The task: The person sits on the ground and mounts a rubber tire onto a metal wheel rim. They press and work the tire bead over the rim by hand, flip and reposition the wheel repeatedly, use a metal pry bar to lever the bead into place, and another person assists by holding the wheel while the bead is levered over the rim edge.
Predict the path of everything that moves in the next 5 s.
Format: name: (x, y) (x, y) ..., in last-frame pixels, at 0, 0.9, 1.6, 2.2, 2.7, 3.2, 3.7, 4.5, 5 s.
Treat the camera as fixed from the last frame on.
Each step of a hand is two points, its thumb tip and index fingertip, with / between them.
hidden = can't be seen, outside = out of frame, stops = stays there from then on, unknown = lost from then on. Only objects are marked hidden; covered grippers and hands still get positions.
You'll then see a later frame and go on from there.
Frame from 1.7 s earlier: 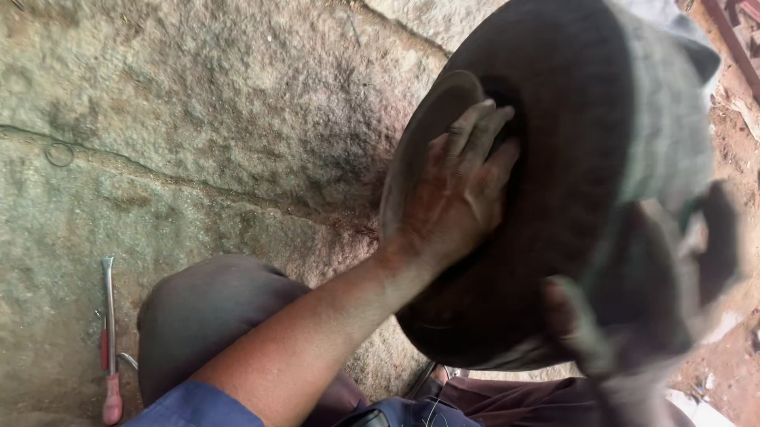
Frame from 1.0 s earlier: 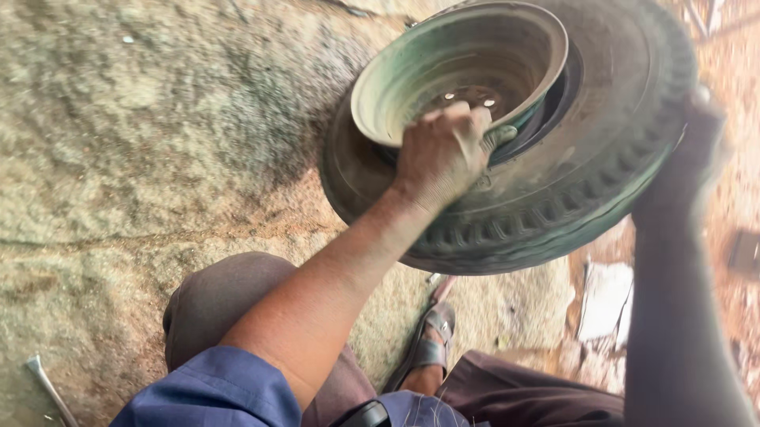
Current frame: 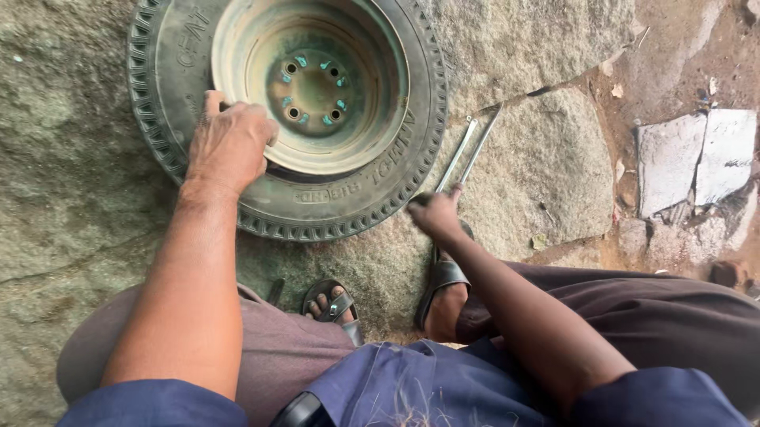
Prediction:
black tire with greenish metal rim: (297, 89) (308, 90) (300, 91) (304, 84) (307, 90) (312, 89) (287, 87) (245, 85) (236, 69)
metal pry bar with reddish handle: (477, 152) (472, 125) (311, 223) (334, 162) (339, 187) (346, 219) (353, 233) (370, 203) (337, 181)
left hand: (256, 146)/(270, 144) (269, 78)/(259, 130) (267, 73)/(248, 122) (274, 127)/(255, 130) (257, 111)/(260, 127) (256, 103)/(259, 117) unknown
right hand: (408, 207)/(410, 201) (543, 155)/(536, 132) (412, 182)/(406, 177) (412, 160)/(420, 153) (402, 217)/(408, 205) (390, 269)/(397, 247) (363, 279)/(374, 280) (385, 245)/(393, 232) (348, 222)/(362, 223)

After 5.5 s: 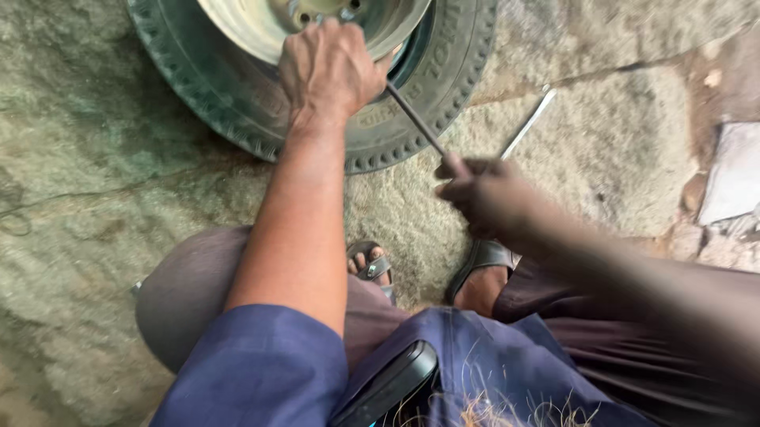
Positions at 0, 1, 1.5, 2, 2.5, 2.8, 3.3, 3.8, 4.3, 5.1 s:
black tire with greenish metal rim: (315, 14) (313, 40) (314, 45) outside (228, 94) (236, 72) (212, 32) (227, 81) (233, 80) (241, 71)
metal pry bar with reddish handle: (427, 134) (354, 131) (425, 139) (431, 126) (418, 41) outside outside outside outside (408, 0)
left hand: (394, 50)/(345, 43) (403, 47)/(344, 56) (402, 48)/(344, 31) (380, 49)/(333, 57) (329, 79)/(316, 93) (345, 37)/(340, 38) outside (79, 54)/outside (93, 59)/(1, 76) (117, 73)/(15, 83)
right hand: (438, 179)/(440, 178) (289, 235)/(291, 236) (432, 206)/(436, 164) (451, 170)/(467, 173) (451, 6)/(492, 18) outside outside outside outside outside

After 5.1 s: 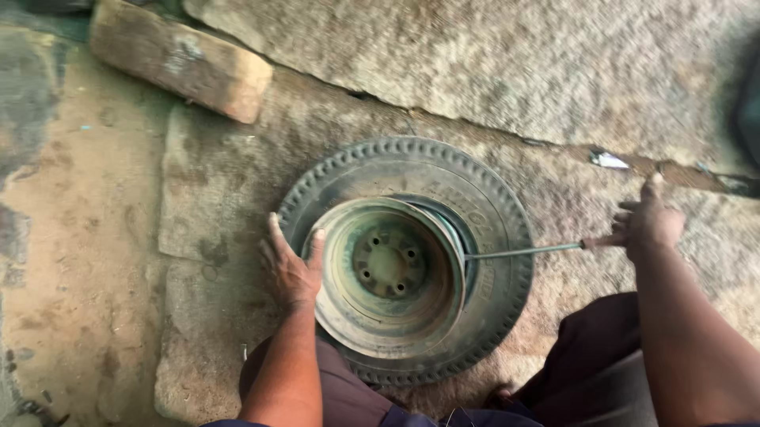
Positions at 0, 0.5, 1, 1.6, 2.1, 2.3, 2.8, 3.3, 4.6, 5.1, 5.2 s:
black tire with greenish metal rim: (394, 259) (394, 260) (395, 262) (389, 261) (391, 260) (388, 260) (389, 259) (390, 259) (385, 263) (373, 264) (382, 258)
rectangular wooden block: (180, 59) (180, 59) (180, 59) (180, 59) (180, 59) (180, 59) (180, 59) (180, 59) (180, 59) (180, 59) (153, 148)
left hand: (323, 233)/(268, 216) (325, 233)/(269, 215) (327, 231)/(271, 214) (327, 233)/(270, 216) (326, 231)/(271, 219) (324, 229)/(269, 216) (321, 232)/(266, 215) (325, 229)/(268, 212) (352, 229)/(290, 215) (349, 232)/(284, 219) (354, 233)/(293, 215)
right hand: (660, 167)/(626, 196) (659, 165)/(633, 202) (658, 166)/(637, 199) (668, 160)/(640, 199) (689, 166)/(681, 200) (679, 163)/(664, 196) (670, 171)/(663, 202) (636, 210)/(608, 197) (297, 153)/(280, 93) (232, 121)/(238, 42) (225, 147)/(239, 76)

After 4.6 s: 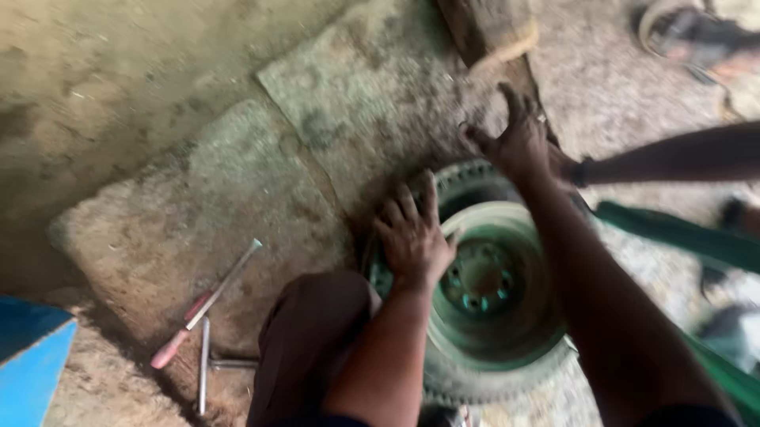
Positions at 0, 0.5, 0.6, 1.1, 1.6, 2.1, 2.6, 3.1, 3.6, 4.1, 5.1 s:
black tire with greenish metal rim: (481, 279) (477, 274) (480, 273) (478, 278) (481, 292) (481, 284) (482, 285) (483, 270) (491, 308) (518, 333) (523, 276)
rectangular wooden block: (489, 26) (489, 26) (449, 19) (389, 90) (385, 95) (401, 87) (387, 119) (373, 155) (366, 162) (387, 170) (392, 223)
left hand: (461, 228)/(426, 172) (459, 228)/(423, 172) (458, 232)/(426, 175) (478, 252)/(451, 196) (380, 183)/(323, 165) (390, 155)/(326, 90) (389, 189)/(319, 135) (360, 226)/(298, 156) (359, 228)/(299, 156) (409, 146)/(348, 94) (416, 148)/(391, 150)
right hand: (466, 131)/(509, 80) (433, 51)/(501, 8) (406, 62)/(476, 29) (311, 182)/(354, 134) (410, 267)/(436, 256) (407, 263)/(439, 249) (407, 261)/(435, 249) (418, 243)/(461, 208) (463, 296)/(499, 234) (518, 334)/(536, 266) (564, 243)/(583, 206)

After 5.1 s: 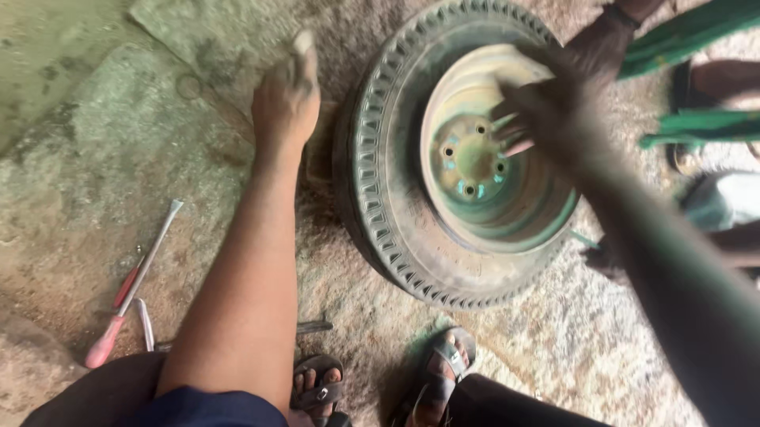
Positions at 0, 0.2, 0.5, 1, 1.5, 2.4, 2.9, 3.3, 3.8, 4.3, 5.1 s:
black tire with greenish metal rim: (465, 157) (470, 158) (466, 159) (456, 159) (426, 156) (466, 160) (463, 156) (470, 160) (470, 157) (467, 153) (457, 160)
left hand: (320, 51)/(305, 74) (431, 78)/(365, 27) (425, 75)/(372, 36) (392, 75)/(351, 41) (363, 67)/(325, 40) (368, 93)/(327, 114) (370, 90)/(322, 99) (384, 99)/(333, 101) (343, 126)/(301, 137) (391, 141)/(324, 165) (291, 109)/(288, 140)
right hand: (494, 98)/(506, 58) (568, 139)/(597, 120) (546, 178)/(570, 175) (540, 169)/(554, 168) (547, 221)/(547, 218) (547, 152)/(543, 155) (548, 128)/(551, 152) (544, 148)/(569, 151) (539, 129)/(543, 142) (530, 107)/(545, 113) (531, 112)/(541, 134)

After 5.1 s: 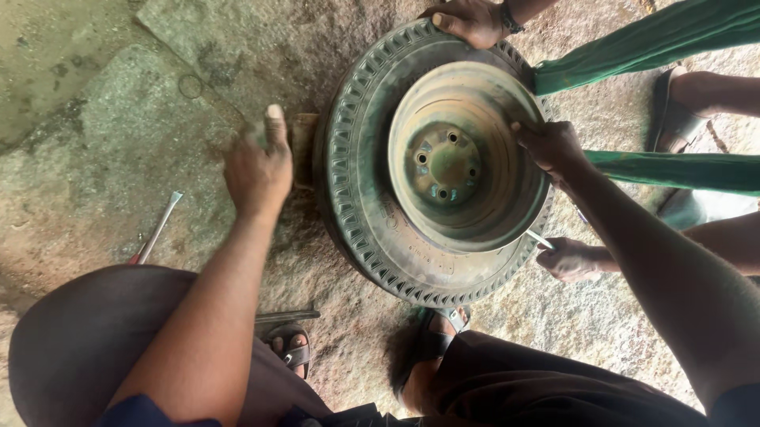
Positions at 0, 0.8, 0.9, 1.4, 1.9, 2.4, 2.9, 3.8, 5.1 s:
black tire with greenish metal rim: (439, 164) (443, 186) (445, 190) (446, 186) (357, 188) (355, 193) (349, 194) (348, 194) (361, 193)
rectangular wooden block: (305, 149) (310, 192) (313, 212) hidden hidden hidden hidden hidden hidden
left hand: (284, 115)/(281, 142) (310, 134)/(293, 145) (318, 129)/(306, 151) (303, 134)/(305, 112) (228, 135)/(209, 138) (239, 123)/(207, 132) (224, 128)/(192, 139) (246, 116)/(193, 118) (278, 166)/(193, 164)
right hand: (507, 122)/(517, 142) (505, 145)/(516, 154) (506, 149)/(518, 158) (515, 141)/(519, 138) (393, 137)/(410, 134) (398, 150)/(417, 157) (378, 155)/(393, 147) (387, 141)/(386, 135) (230, 355)/(230, 344)

